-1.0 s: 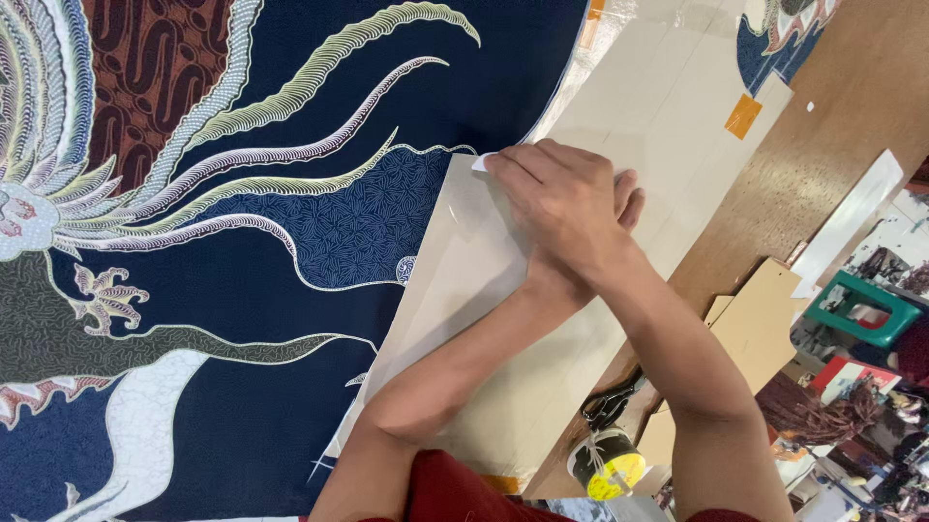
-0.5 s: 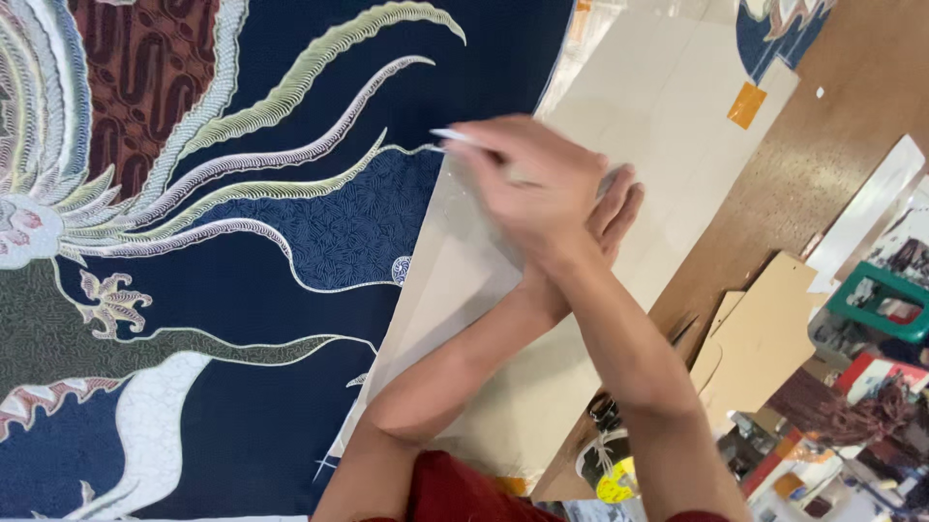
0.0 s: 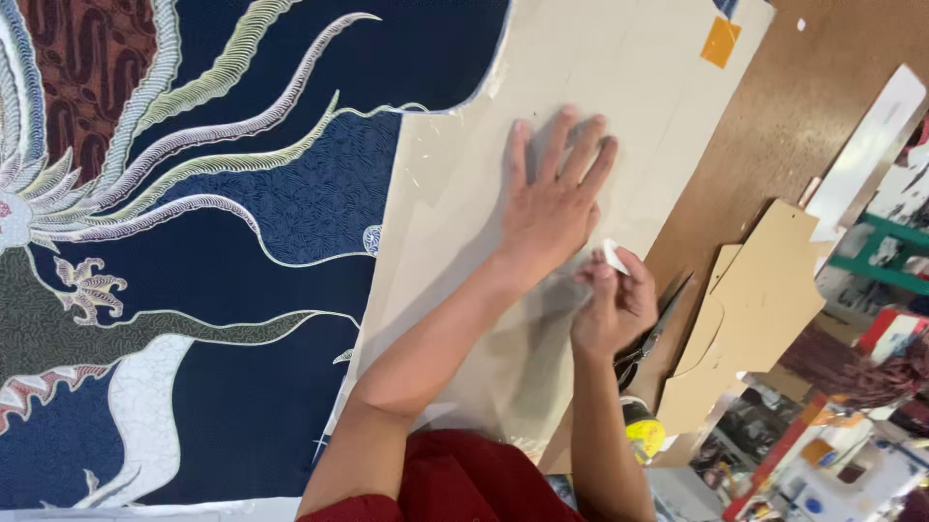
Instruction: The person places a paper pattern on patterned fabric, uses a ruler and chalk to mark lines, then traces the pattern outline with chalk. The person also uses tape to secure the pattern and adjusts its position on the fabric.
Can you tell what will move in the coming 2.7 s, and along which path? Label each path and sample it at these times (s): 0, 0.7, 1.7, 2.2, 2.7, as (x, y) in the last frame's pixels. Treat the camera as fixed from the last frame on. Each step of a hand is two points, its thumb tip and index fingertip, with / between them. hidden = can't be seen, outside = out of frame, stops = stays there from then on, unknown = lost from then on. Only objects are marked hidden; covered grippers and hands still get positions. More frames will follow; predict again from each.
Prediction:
white tailor's chalk: (614, 257) (590, 233) (347, 389) (410, 199) hidden
left hand: (585, 201)/(607, 143) (502, 339)/(511, 315) (442, 433)/(458, 399) (446, 421)/(460, 395) (452, 418)/(463, 391)
right hand: (607, 267)/(619, 254) (584, 237)/(613, 215) (338, 393)/(347, 356) (403, 206)/(423, 172) (457, 80)/(474, 104)

